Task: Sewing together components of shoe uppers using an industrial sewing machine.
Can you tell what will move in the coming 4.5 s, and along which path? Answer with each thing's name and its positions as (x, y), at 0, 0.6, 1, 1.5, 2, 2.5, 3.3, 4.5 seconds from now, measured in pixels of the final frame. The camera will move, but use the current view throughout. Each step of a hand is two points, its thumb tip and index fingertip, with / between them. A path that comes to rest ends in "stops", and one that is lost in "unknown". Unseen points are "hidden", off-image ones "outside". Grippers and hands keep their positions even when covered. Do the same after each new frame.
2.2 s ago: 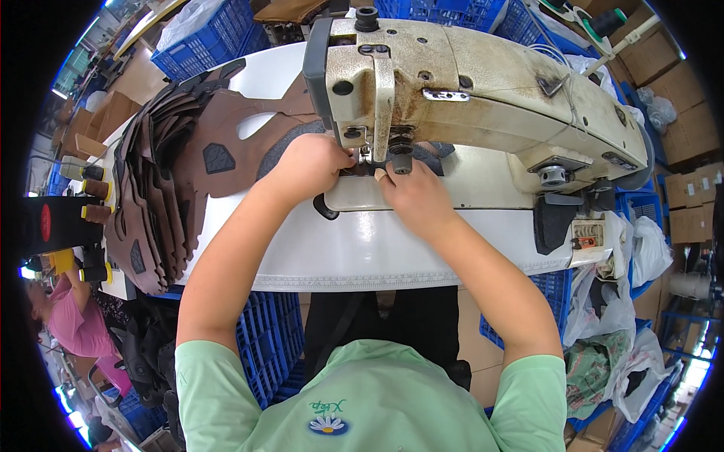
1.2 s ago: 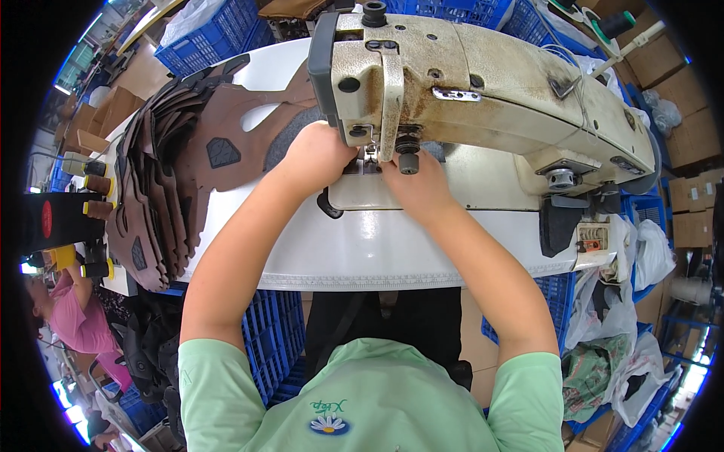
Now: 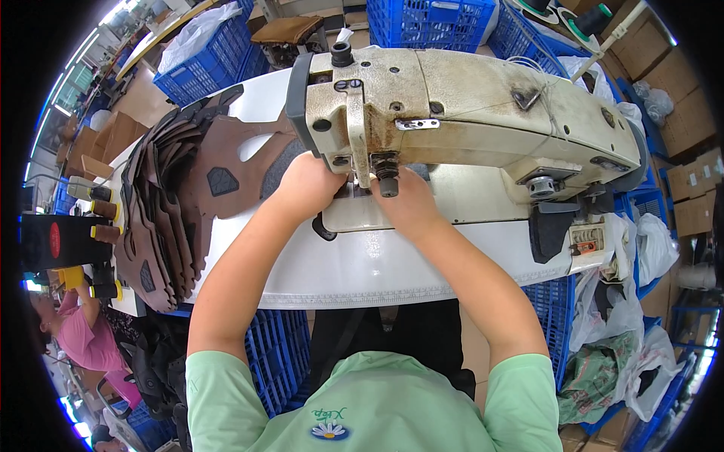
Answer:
brown and black shoe upper: (281, 156) (271, 161) (277, 150) (276, 157) (268, 158) (253, 161) (281, 144) (263, 143)
orange thread snips: (585, 246) (585, 246) (585, 246) (585, 246) (584, 251) (602, 246) (343, 230) (332, 184)
left hand: (333, 179)/(340, 175) (328, 174)/(343, 164) (338, 173)/(346, 162) (332, 173)/(343, 166) (334, 163)/(343, 150) (321, 160)/(328, 148) (335, 169)/(335, 149) (305, 149)/(308, 126)
right hand: (373, 188)/(377, 178) (514, 206)/(517, 194) (639, 155)/(640, 152) (624, 175)/(619, 189) (582, 253)/(582, 240) (598, 243)/(596, 237) (339, 204)/(356, 174) (346, 159)/(333, 168)

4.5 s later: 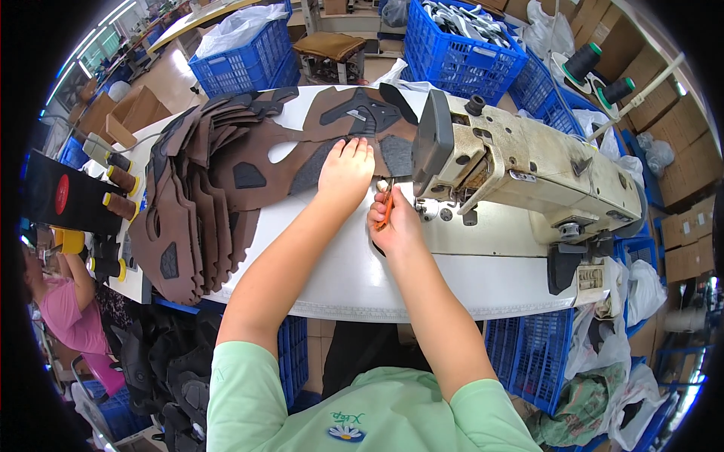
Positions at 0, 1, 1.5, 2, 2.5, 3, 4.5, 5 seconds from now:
brown and black shoe upper: (319, 153) (208, 135) (275, 324) (290, 321) (298, 320) (300, 323) (211, 341) (222, 350)
orange thread snips: (388, 206) (454, 351) (441, 329) (460, 325) (453, 329) (462, 343) (325, 432) (301, 441)
left hand: (360, 168)/(366, 146) (130, 91)/(141, 27) (220, 342)/(234, 308) (238, 345)/(252, 321) (243, 345)/(259, 320) (244, 351)/(262, 319) (164, 325)/(149, 268) (187, 333)/(181, 276)
right hand: (397, 184)/(385, 190) (453, 365)/(431, 320) (409, 341)/(419, 278) (422, 327)/(441, 269) (411, 333)/(431, 274) (421, 339)/(443, 284) (332, 405)/(326, 394) (313, 412)/(301, 406)

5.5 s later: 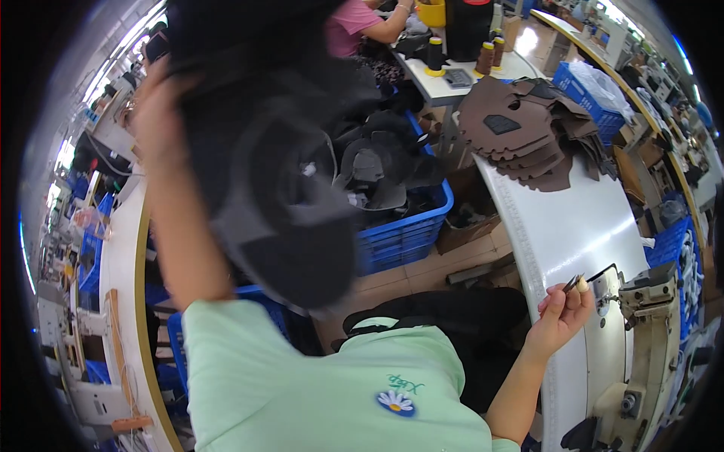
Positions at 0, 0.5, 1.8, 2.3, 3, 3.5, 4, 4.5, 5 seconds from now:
brown and black shoe upper: (266, 147) (144, 325) hidden hidden hidden hidden hidden hidden hidden
brown and black shoe upper: (520, 107) (520, 107) (545, 61) (588, 168) (597, 283) (574, 290) (576, 329) (573, 314) (573, 310)
orange thread snips: (562, 292) (536, 286) (577, 426) outside stops
dark grey fabric patch: (578, 436) (578, 436) (578, 436) (571, 427) (556, 351) (514, 332) (571, 299) (576, 293) (579, 298)
left hand: (168, 90)/(180, 59) (157, 333)/(159, 331) (494, 34)/(493, 42) (501, 192)/(501, 160) (524, 285)/(524, 280) (521, 329)/(522, 323) (566, 302)/(569, 293) (561, 295)/(581, 290) (563, 294)/(579, 298)
right hand: (558, 289)/(577, 275) (536, 280)/(549, 267) (565, 431)/(575, 426) (565, 432)/(570, 443) (527, 380)/(559, 373) (541, 354)/(550, 346) (559, 328)/(579, 328) (559, 325)/(581, 320) (561, 325)/(579, 321)

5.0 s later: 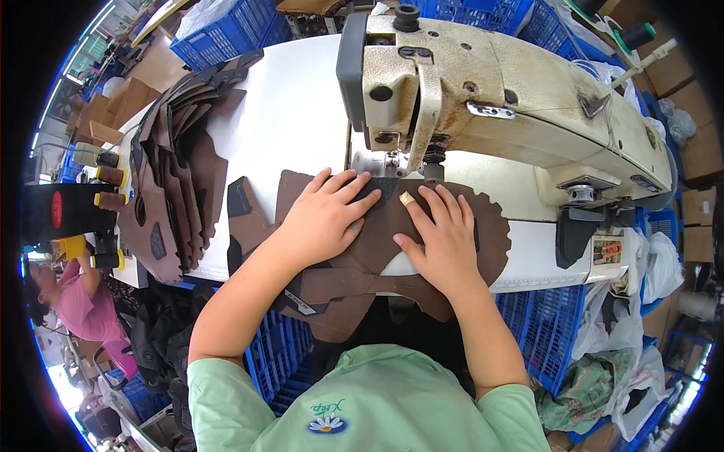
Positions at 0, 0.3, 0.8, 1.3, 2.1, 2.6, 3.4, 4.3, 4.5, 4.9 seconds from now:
brown and black shoe upper: (368, 254) (369, 251) (364, 245) (370, 238) (372, 238) (372, 237) (370, 235) (380, 234) (390, 234) (392, 234)
dark grey fabric patch: (379, 190) (380, 189) (376, 175) (375, 171) (376, 170) (377, 169) (357, 169) (353, 167) (367, 163) (362, 167)
left hand: (358, 221)/(376, 193) (355, 219)/(375, 193) (355, 205)/(373, 176) (355, 202)/(373, 173) (353, 201)/(371, 172) (353, 200)/(372, 172) (351, 210)/(369, 182) (347, 212)/(372, 185) (361, 210)/(382, 181) (363, 216)/(380, 187)
right hand: (400, 237)/(412, 201) (402, 235)/(411, 199) (404, 217)/(410, 182) unknown

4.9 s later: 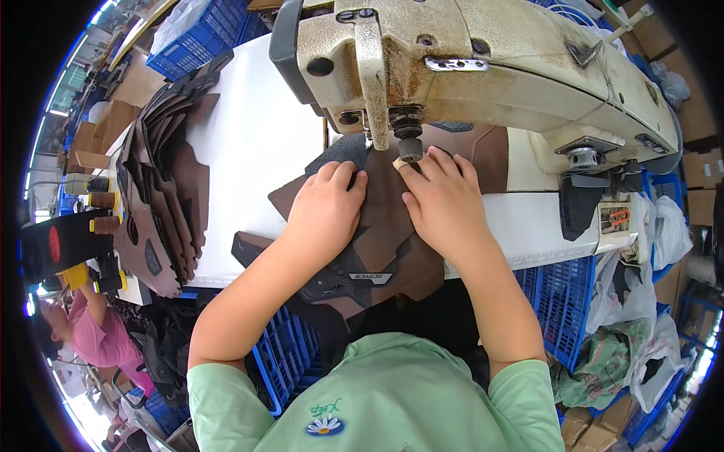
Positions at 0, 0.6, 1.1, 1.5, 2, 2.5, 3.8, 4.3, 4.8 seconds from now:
brown and black shoe upper: (382, 220) (397, 209) (394, 203) (387, 201) (379, 191) (372, 186) (402, 188) (386, 194) (384, 193)
dark grey fabric patch: (343, 154) (348, 151) (348, 147) (344, 144) (340, 129) (337, 127) (333, 145) (342, 139) (334, 133)
left hand: (350, 204)/(365, 172) (371, 193)/(375, 168) (372, 190)/(374, 175) (368, 185)/(368, 171) (361, 171)/(361, 156) (354, 165)/(355, 149) (401, 199)/(377, 167) (349, 163)/(348, 156) (352, 179)/(361, 161)
right hand: (413, 194)/(406, 164) (429, 173)/(410, 153) (418, 206)/(410, 182) (404, 199)/(400, 175) (393, 188)/(392, 164) (387, 184)/(389, 159) (421, 162)/(415, 150) (423, 177)/(403, 163) (407, 193)/(404, 169)

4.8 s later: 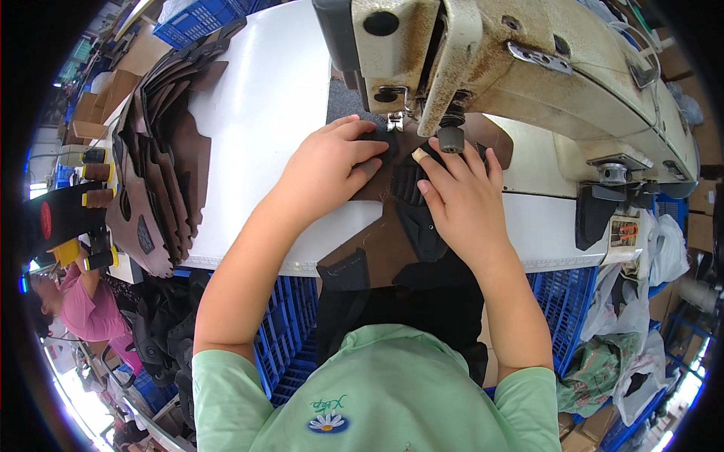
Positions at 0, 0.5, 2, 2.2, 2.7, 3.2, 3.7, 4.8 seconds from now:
brown and black shoe upper: (402, 181) (399, 182) (388, 172) (422, 159) (414, 154) (415, 150) (409, 145) (409, 157)
dark grey fabric patch: (353, 112) (353, 111) (349, 97) (357, 97) (351, 93) (349, 88) (336, 107) (351, 83)
left hand: (368, 163)/(379, 145) (370, 170)/(383, 152) (357, 131)/(362, 120) (359, 127)/(369, 119) (358, 139)/(370, 125) (366, 142)/(375, 121) (372, 151)/(376, 125) (359, 135)/(374, 115)
right hand: (426, 183)/(425, 158) (426, 192)/(415, 161) (403, 178)/(398, 152) (357, 181)/(355, 160) (369, 192)/(364, 174) (371, 187)/(363, 171) (395, 193)/(383, 178) (355, 178)/(350, 150)

